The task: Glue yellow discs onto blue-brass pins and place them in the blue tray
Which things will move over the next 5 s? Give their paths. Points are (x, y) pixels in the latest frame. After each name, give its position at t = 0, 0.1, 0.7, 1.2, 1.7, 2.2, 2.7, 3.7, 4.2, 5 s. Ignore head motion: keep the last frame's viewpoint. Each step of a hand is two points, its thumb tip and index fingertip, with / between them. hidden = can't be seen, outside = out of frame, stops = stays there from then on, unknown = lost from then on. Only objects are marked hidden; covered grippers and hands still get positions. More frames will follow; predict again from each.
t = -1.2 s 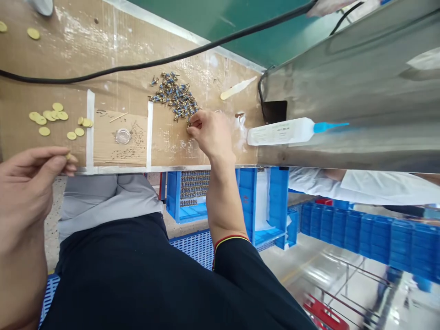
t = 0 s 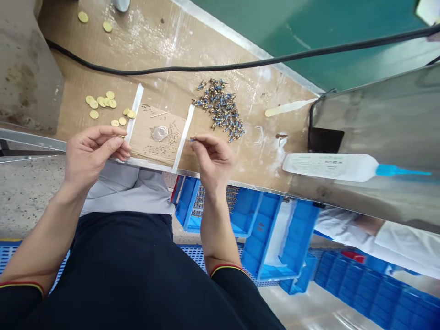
yellow disc: (120, 138) (120, 138) (123, 141) (123, 141) (123, 141) (124, 141) (130, 147) (132, 158) (130, 152) (139, 153)
blue-brass pin: (192, 139) (185, 137) (165, 132) (164, 131) (164, 133) (167, 130) (170, 127) (171, 130) (162, 125) (144, 154)
left hand: (128, 137)/(126, 132) (129, 138)/(127, 134) (130, 145)/(131, 135) (130, 143)/(130, 134) (129, 144)/(131, 134) (131, 145)/(131, 133) (137, 150)/(138, 138) (136, 160)/(138, 158) (136, 154)/(136, 150) (143, 159)/(145, 146)
right hand: (195, 143)/(193, 138) (189, 140)/(186, 136) (174, 134)/(163, 133) (173, 135)/(163, 134) (172, 134)/(163, 134) (174, 131)/(165, 130) (179, 128)/(169, 125) (179, 135)/(172, 127) (172, 127)/(162, 123) (154, 158)/(144, 151)

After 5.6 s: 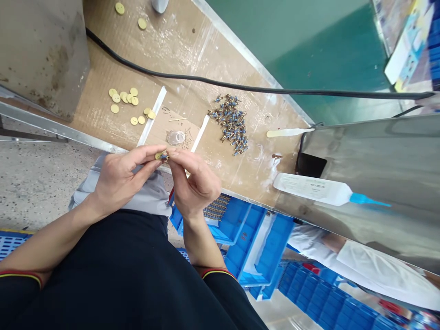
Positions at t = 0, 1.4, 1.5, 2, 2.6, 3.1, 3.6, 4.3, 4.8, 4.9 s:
yellow disc: (159, 156) hidden hidden (168, 166) (169, 168) (172, 173) (172, 171) (181, 180) (189, 180) (194, 184)
blue-brass pin: (165, 156) (162, 169) (163, 169) (170, 173) (171, 178) (172, 184) (173, 179) (179, 175) (192, 176) (197, 183)
left hand: (163, 162)/(168, 149) (159, 166)/(171, 162) (160, 166)/(171, 162) (164, 170)/(173, 165) (165, 169)/(166, 170) (166, 174)/(171, 178) (167, 173)/(168, 176) (185, 183)/(175, 186) (191, 184)/(176, 186) (196, 188)/(182, 189)
right hand: (172, 162)/(166, 155) (165, 179)/(165, 175) (166, 179)/(166, 176) (172, 168)/(173, 162) (172, 173)/(174, 169) (174, 177)/(174, 175) (175, 173)/(175, 172) (187, 180)/(181, 177) (195, 183)/(195, 176) (199, 188)/(199, 182)

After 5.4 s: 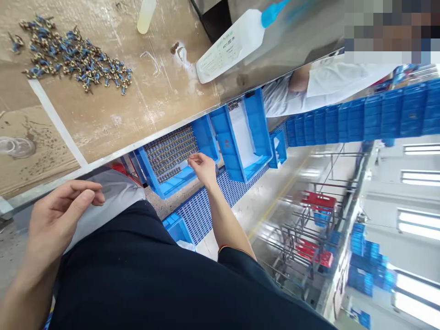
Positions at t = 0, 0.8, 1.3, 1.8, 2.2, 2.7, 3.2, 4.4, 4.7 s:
blue-brass pin: hidden hidden hidden hidden (128, 108) (66, 139) (12, 158) (8, 161) (8, 162)
left hand: (100, 192)/(100, 188) (85, 195)/(87, 193) (49, 199)/(50, 195) outside outside outside outside outside outside
right hand: (187, 160)/(186, 159) (179, 168)/(184, 165) (180, 149)/(178, 151) (115, 92)/(125, 97) (127, 107)/(124, 106) (67, 135)/(64, 127) (21, 153)/(10, 158) (18, 156)/(7, 163) (16, 155)/(4, 164)

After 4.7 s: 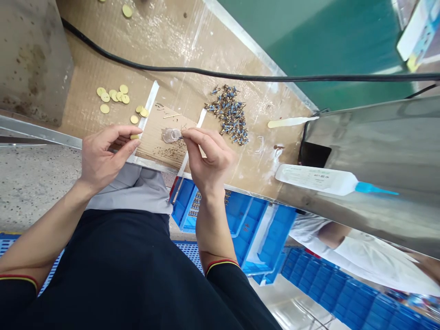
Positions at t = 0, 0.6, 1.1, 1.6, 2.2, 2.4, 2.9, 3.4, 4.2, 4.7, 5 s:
yellow disc: (135, 137) (135, 135) (134, 135) (157, 151) (154, 163) (151, 158) (158, 162) (158, 161) (159, 164) (161, 167) (163, 169)
blue-brass pin: (181, 136) (185, 134) (183, 132) (174, 154) (186, 157) (181, 159) (169, 161) (165, 160) (164, 164) (165, 170) (164, 173)
left hand: (138, 142)/(141, 131) (139, 140)/(141, 128) (140, 141)/(140, 125) (163, 158)/(162, 143) (163, 164)/(158, 161) (162, 161)/(158, 158) (170, 168)/(168, 153) (166, 168)/(170, 152) (161, 167)/(177, 153) (159, 170)/(172, 161) (161, 172)/(171, 166)
right hand: (189, 137)/(178, 135) (193, 134)/(183, 132) (194, 134)/(184, 130) (184, 159)/(178, 152) (194, 160)/(187, 152) (190, 162)/(186, 157) (179, 165)/(173, 160) (173, 166)/(168, 161) (169, 172)/(168, 166) (171, 178)/(171, 175) (171, 179)/(167, 178)

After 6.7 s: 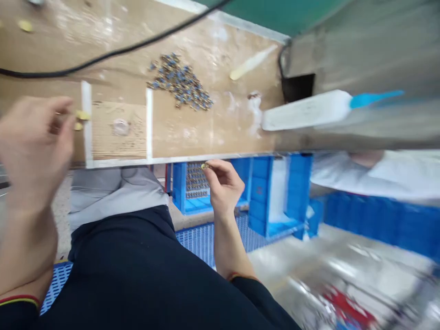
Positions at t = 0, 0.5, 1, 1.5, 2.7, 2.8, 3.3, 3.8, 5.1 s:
yellow disc: hidden hidden (85, 113) (52, 92) (63, 129) (64, 129) (66, 121) (81, 139) (81, 145)
yellow disc: hidden hidden hidden (59, 98) hidden hidden (64, 141) (75, 158) hidden
blue-brass pin: hidden hidden hidden hidden hidden (142, 78) (159, 114) (147, 126) (120, 130)
right hand: (205, 168)/(207, 164) (209, 189)/(214, 188) (208, 191)/(213, 191) (228, 174)/(235, 177) (147, 86)/(143, 94) (147, 80)/(142, 87) (160, 115)/(163, 110) (150, 127)/(150, 121) (131, 132)/(117, 130)

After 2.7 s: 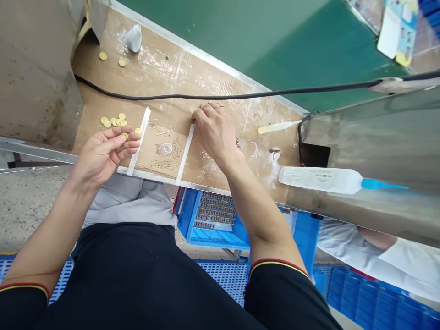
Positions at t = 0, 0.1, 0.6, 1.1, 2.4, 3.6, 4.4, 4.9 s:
yellow disc: (125, 136) (126, 136) (131, 131) (139, 148) (138, 152) (143, 154) (155, 169) (154, 170)
yellow disc: hidden hidden (123, 145) (129, 161) hidden hidden hidden hidden
blue-brass pin: hidden (196, 113) (202, 144) (191, 152) (172, 149) (176, 150) (160, 168) (166, 168)
left hand: (128, 138)/(130, 131) (129, 137)/(130, 132) (135, 132)/(137, 129) (143, 148)/(144, 150) (145, 155)/(142, 150) (147, 155)/(149, 151) (160, 168)/(153, 176) (155, 160)/(152, 170)
right hand: (195, 118)/(189, 123) (199, 115)/(192, 119) (204, 146)/(206, 142) (194, 154)/(194, 148) (179, 153)/(170, 149) (183, 152)/(176, 149) (167, 170)/(164, 166) (167, 171)/(167, 165)

